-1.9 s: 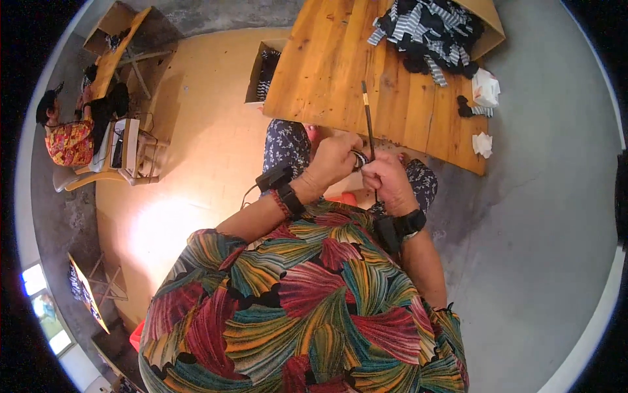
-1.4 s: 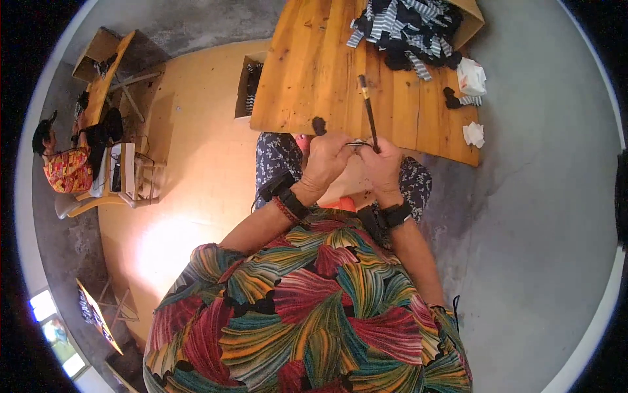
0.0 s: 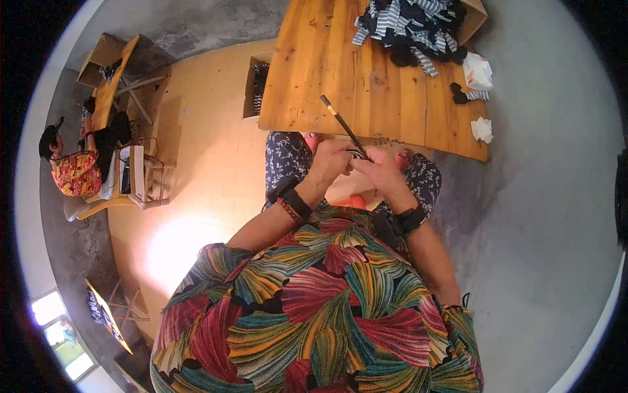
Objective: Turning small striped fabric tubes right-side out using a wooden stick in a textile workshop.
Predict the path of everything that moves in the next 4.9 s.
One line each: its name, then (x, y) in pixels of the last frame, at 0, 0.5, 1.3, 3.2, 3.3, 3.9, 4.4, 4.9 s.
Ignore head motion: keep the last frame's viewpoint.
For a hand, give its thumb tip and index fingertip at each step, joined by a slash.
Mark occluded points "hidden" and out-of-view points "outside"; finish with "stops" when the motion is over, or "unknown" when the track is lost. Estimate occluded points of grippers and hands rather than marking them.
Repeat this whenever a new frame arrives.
black and white striped fabric tube: (355, 154) (342, 145) (351, 148) (348, 152) (350, 149) (356, 149) (353, 151) (353, 136)
thin dark wooden stick with yellow band: (357, 143) (346, 133) (368, 128) (363, 133) (371, 135) (376, 139) (363, 137) (376, 126)
left hand: (346, 156)/(357, 153) (334, 146)/(342, 143) (344, 144)/(349, 144) (344, 143)/(348, 142) (343, 141)/(347, 138) (350, 146)/(350, 138) (350, 150)/(355, 143) (344, 135)/(347, 130)
right hand: (350, 160)/(351, 163) (351, 145)/(356, 144) (360, 147)/(355, 145) (360, 149)/(360, 158) (363, 147)/(361, 154) (367, 141)/(360, 144) (362, 142)/(362, 146) (363, 146)/(361, 146)

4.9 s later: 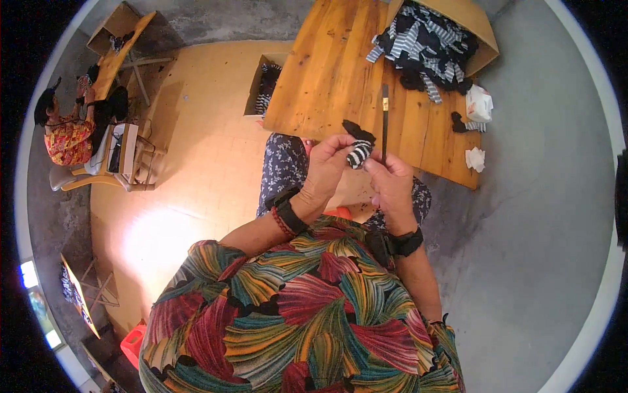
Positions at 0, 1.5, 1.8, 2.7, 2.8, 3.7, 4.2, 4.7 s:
black and white striped fabric tube: (360, 150) (358, 160) (359, 166) (325, 118) (324, 117) (329, 112) (321, 107) (316, 101)
thin dark wooden stick with yellow band: (385, 144) (372, 153) (384, 151) (375, 152) (369, 151) (356, 147) (346, 137) (345, 140)
left hand: (351, 148)/(354, 143) (354, 149)/(357, 144) (355, 159)/(358, 150) (307, 96)/(321, 101) (310, 94)/(321, 99) (343, 108)/(345, 115) (298, 87)/(324, 75) (339, 96)/(333, 87)
right hand: (369, 161)/(367, 161) (366, 165)/(367, 167) (377, 161)/(373, 168) (391, 168)/(386, 168) (389, 167)/(386, 167) (364, 156)/(362, 170) (355, 148)/(354, 164) (350, 147)/(350, 163)

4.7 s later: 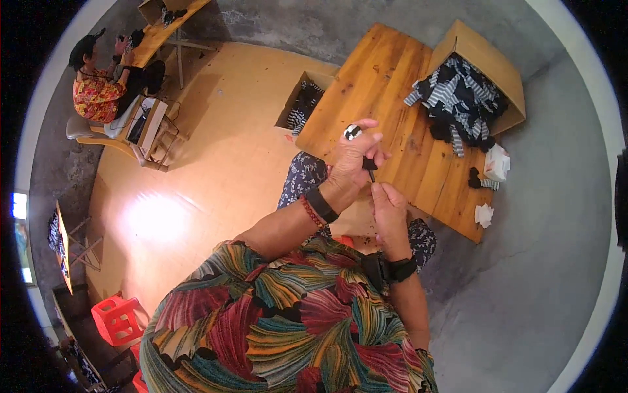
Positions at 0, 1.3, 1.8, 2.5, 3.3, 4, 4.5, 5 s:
black and white striped fabric tube: (355, 135) (358, 139) (352, 126) (361, 148) (366, 133) (380, 145) (373, 133) (375, 139)
thin dark wooden stick with yellow band: (372, 177) (385, 177) (377, 175) (379, 184) (374, 187) (392, 176) (384, 182) hidden
left hand: (377, 135)/(373, 126) (342, 107)/(355, 116) (366, 120)/(372, 117) (363, 124)/(367, 113) (377, 135)/(386, 118) (376, 105)/(378, 93) (397, 132)/(384, 98) (373, 120)/(390, 116)
right hand: (375, 184)/(372, 199) (394, 196)/(394, 206) (384, 191)/(385, 206) (386, 202)/(387, 213) (380, 180)/(374, 198) (394, 182)/(390, 195) (386, 188)/(379, 200) (384, 175)/(375, 186)

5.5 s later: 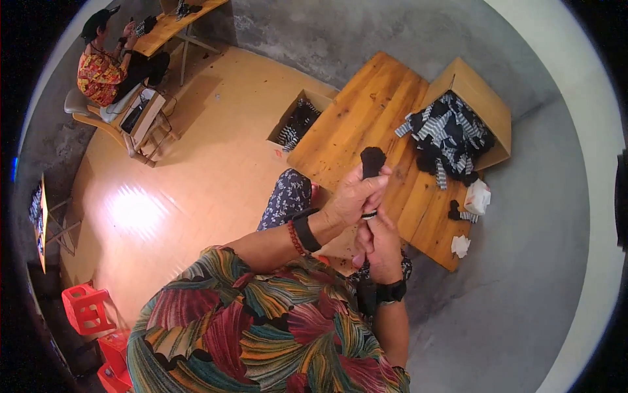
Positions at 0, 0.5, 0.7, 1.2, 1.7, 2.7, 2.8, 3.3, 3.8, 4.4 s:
black and white striped fabric tube: (372, 171) (362, 172) (369, 167) (361, 165) (359, 183) (369, 178) (378, 174) (362, 184) (382, 192) (381, 194)
left hand: (379, 177)/(384, 172) (366, 153)/(374, 157) (375, 171)/(381, 172) (371, 170)/(371, 169) (362, 148)/(372, 148) (351, 138)/(363, 145) (360, 143)/(369, 146) (357, 169)/(365, 160) (389, 189)/(394, 190) (397, 172)/(399, 175)
right hand: (373, 212)/(366, 222) (370, 220)/(366, 228) (371, 209)/(364, 210) (367, 220)/(361, 228) (366, 220)/(359, 228) (367, 223)/(359, 235) (369, 216)/(359, 228) (377, 227)/(372, 240) stops

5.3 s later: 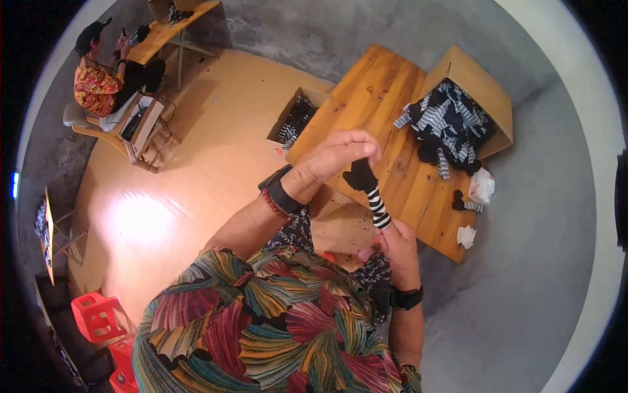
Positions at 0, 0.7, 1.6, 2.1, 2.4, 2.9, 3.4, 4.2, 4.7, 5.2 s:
black and white striped fabric tube: (371, 190) (374, 198) (389, 187) (384, 199) (385, 197) (378, 190) (373, 191) (383, 199) (365, 202) (380, 210)
left hand: (369, 143)/(379, 149) (382, 152)/(381, 149) (372, 152)/(378, 154) (369, 168)/(373, 170) (372, 168)/(375, 167) (364, 164)/(368, 162) (365, 169)/(369, 166) (380, 164)/(385, 175) (362, 166)/(369, 167) (364, 176)/(376, 169)
right hand: (386, 219)/(379, 233) (374, 229)/(367, 239) (395, 222)/(387, 233) (397, 230)/(388, 230) (391, 231)/(382, 235) (383, 224)/(378, 237) (375, 228)/(369, 239) (397, 230)/(392, 242) (371, 234)/(366, 244) (395, 242)/(388, 242)

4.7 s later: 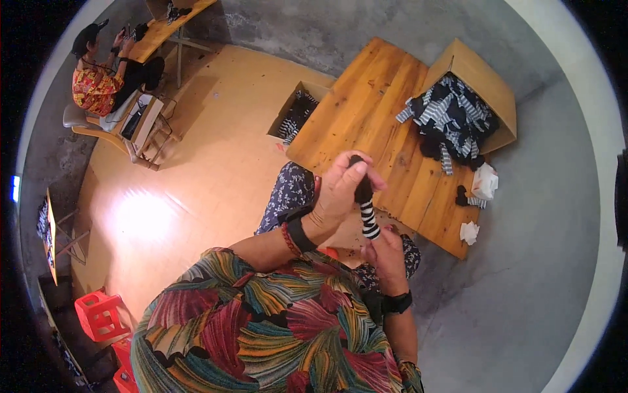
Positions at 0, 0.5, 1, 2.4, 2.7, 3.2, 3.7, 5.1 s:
black and white striped fabric tube: (365, 199) (380, 208) (383, 210) (379, 211) (378, 210) (375, 200) (371, 206) (380, 198)
left hand: (361, 163)/(368, 163) (364, 173)/(376, 166) (365, 186)/(373, 182) (366, 188)/(376, 184) (360, 185)/(373, 187) (363, 172)/(374, 171) (369, 174)/(382, 182) (371, 155)/(385, 154)
right hand: (372, 232)/(367, 241) (396, 240)/(389, 240) (401, 242)/(398, 248) (389, 251)/(384, 259) (394, 249)/(388, 255) (380, 241)/(373, 255) (376, 237)/(367, 247) (386, 232)/(379, 246)

